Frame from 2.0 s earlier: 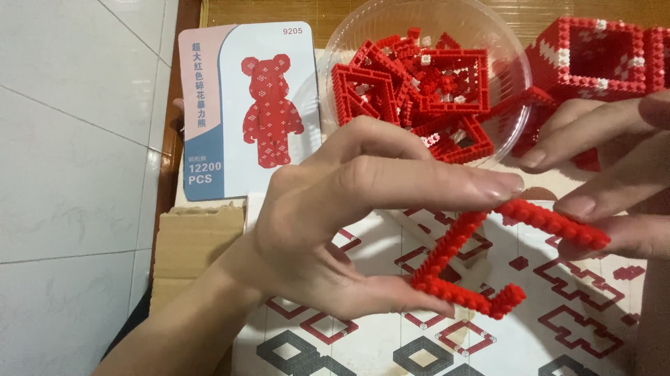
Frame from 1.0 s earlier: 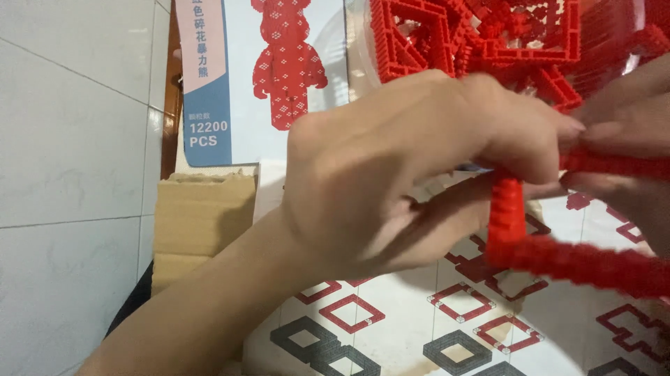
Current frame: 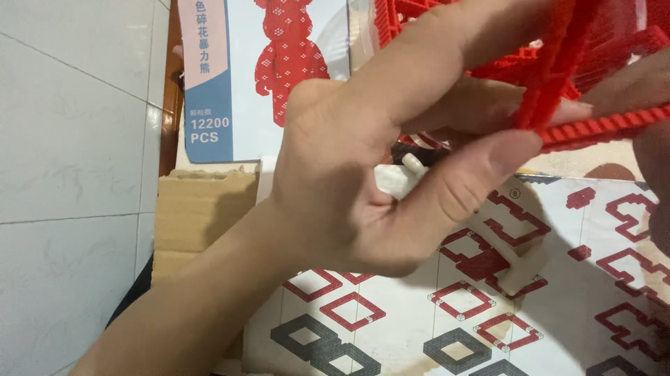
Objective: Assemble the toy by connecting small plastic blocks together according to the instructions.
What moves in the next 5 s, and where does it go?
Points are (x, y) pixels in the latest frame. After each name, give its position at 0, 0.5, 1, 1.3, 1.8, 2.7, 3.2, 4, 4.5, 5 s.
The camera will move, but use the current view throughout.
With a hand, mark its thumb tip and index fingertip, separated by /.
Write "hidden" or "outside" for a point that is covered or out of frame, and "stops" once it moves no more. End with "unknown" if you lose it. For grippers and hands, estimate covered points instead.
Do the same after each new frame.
open rectangular frame of red blocks: (576, 89) (575, 110) (623, 124) (606, 130) (601, 140) (600, 142) (568, 198) (580, 217) (604, 142) (602, 158)
right hand: (617, 138)/(609, 101) (592, 159)/(567, 156) outside/(564, 209) (660, 243)/(571, 194) (661, 230)/(564, 202) outside/(565, 200) outside/(561, 220) (626, 257)/(565, 210) (592, 142)/(569, 155) (585, 175)/(589, 131)

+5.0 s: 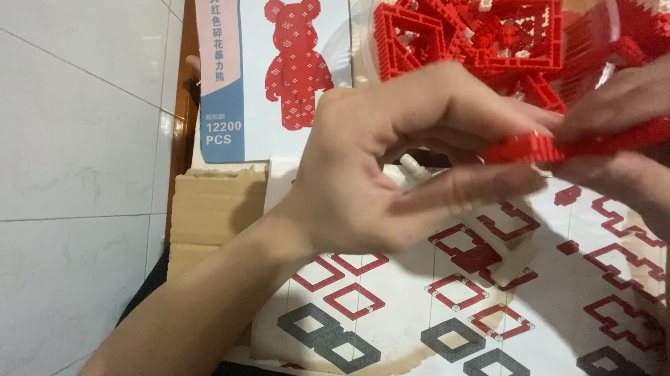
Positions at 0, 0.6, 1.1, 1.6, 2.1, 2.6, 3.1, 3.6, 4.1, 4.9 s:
open rectangular frame of red blocks: (576, 144) (581, 155) (594, 183) (607, 204) (596, 207) (584, 201) (560, 149) (540, 111) (542, 113) (538, 182)
left hand: (530, 185)/(534, 148) (540, 198)/(542, 141) (529, 194)/(530, 124) (532, 186)/(528, 99) (545, 207)/(549, 99) (546, 204)/(552, 107) (528, 161)/(547, 126) (498, 121)/(486, 82) (508, 117)/(452, 118) (501, 141)/(514, 86)
right hand: (570, 166)/(573, 125) (605, 131)/(614, 121) (566, 177)/(565, 135) (599, 146)/(591, 133) (634, 184)/(625, 137) (605, 165)/(558, 138) (594, 115)/(563, 84) (542, 93)/(544, 75) (538, 84)/(537, 81) (659, 103)/(538, 51)

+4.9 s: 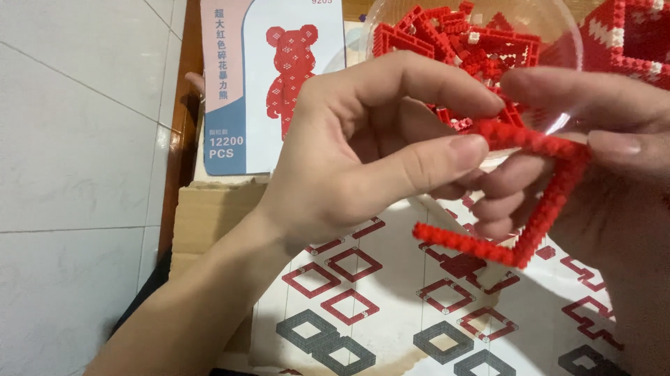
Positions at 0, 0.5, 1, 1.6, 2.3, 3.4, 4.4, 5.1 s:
open rectangular frame of red blocks: (513, 188) (569, 140) (559, 131) (542, 126) (520, 118) (539, 130) (614, 220) (536, 217)
left hand: (479, 153)/(489, 109) (478, 135)/(479, 141) (483, 146)/(475, 153) (462, 143)/(459, 145) (458, 147)/(455, 149) (471, 162)/(469, 157) (481, 157)/(496, 142) (474, 241)/(468, 229)
right hand: (605, 123)/(510, 78) (641, 114)/(497, 98) (643, 168)/(511, 153) (555, 157)/(491, 151) (533, 149)/(489, 172) (555, 171)/(507, 188) (561, 204)/(562, 211) (516, 207)/(497, 238)

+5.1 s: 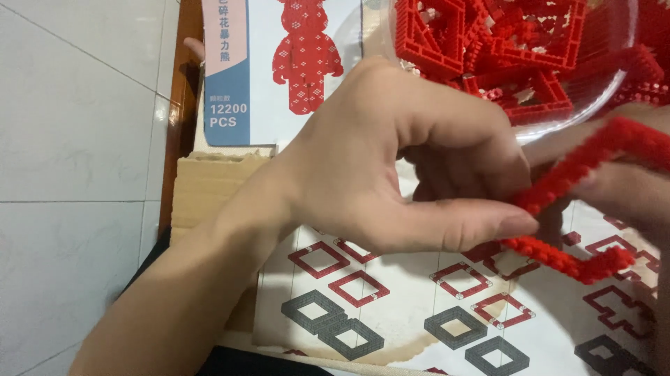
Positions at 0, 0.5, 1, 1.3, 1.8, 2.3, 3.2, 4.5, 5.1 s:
open rectangular frame of red blocks: (576, 198) (484, 214) (437, 244) (526, 275) (420, 250) (393, 282) (390, 285) stops
left hand: (522, 221)/(512, 208) (463, 236)/(441, 214) (486, 308)/(426, 291) (476, 226)/(480, 203) (390, 238)/(384, 226) (379, 246)/(381, 248) (368, 244)/(374, 249) (365, 239)/(371, 245) (365, 238)/(370, 245)
right hand: (544, 189)/(517, 222) (598, 230)/(561, 216) (486, 222)/(479, 198) (469, 227)/(457, 191) (495, 175)/(430, 155) (443, 290)/(434, 284) (444, 283)/(441, 275) stops

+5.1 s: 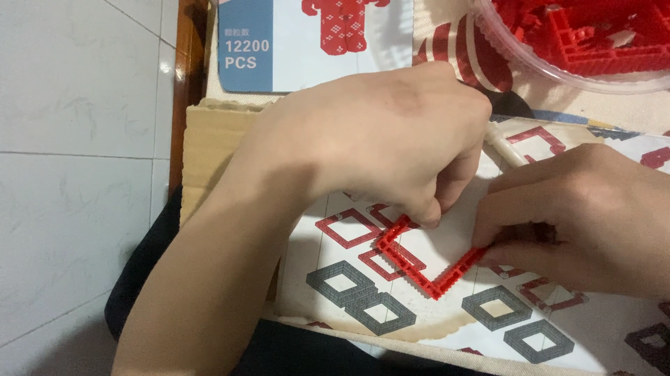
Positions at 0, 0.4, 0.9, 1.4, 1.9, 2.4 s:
open rectangular frame of red blocks: (426, 260) (424, 258) (425, 259) (436, 263) (595, 280) hidden
left hand: (405, 206)/(411, 215) (407, 207)/(413, 215) (408, 206)/(415, 216) (411, 201)/(417, 212) (561, 198)/(563, 188) unknown
right hand: (486, 254)/(486, 254) (485, 253)/(479, 249) (488, 249)/(480, 250) (493, 250)/(487, 241) (580, 290)/(571, 227) outside

